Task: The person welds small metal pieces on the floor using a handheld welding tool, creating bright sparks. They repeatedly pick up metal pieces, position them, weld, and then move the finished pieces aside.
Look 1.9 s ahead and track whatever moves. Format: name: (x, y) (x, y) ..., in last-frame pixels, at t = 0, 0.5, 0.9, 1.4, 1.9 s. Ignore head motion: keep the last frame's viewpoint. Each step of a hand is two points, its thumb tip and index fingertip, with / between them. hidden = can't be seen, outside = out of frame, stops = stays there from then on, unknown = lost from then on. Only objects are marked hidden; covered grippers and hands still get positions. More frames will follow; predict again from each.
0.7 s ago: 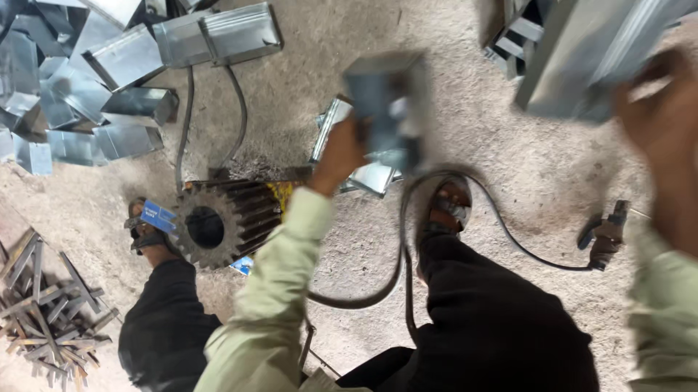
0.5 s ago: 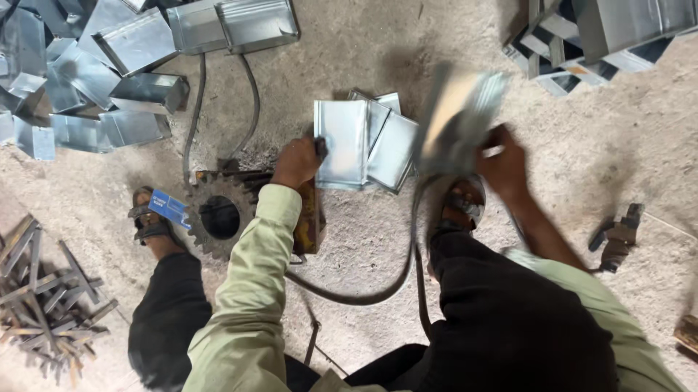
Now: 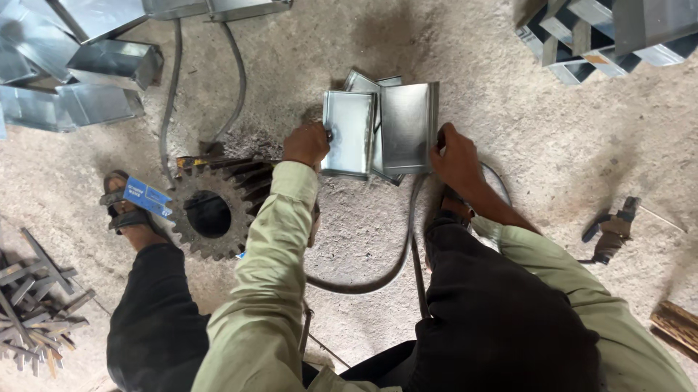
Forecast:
folded sheet metal box piece: (349, 133) (355, 115) (346, 143) (386, 94) (386, 94)
folded sheet metal box piece: (409, 127) (415, 146) (397, 134) (464, 87) (464, 87)
folded sheet metal box piece: (652, 22) (652, 22) (652, 22) outside (466, 51)
folded sheet metal box piece: outside outside outside (684, 32) (656, 45)
left hand: (324, 136)/(322, 136) (329, 126)/(324, 132) (327, 149)/(320, 157) (561, 22)/outside (407, 82)/(409, 34)
right hand: (431, 148)/(440, 142) (431, 167)/(440, 158) (423, 150)/(428, 139) unknown

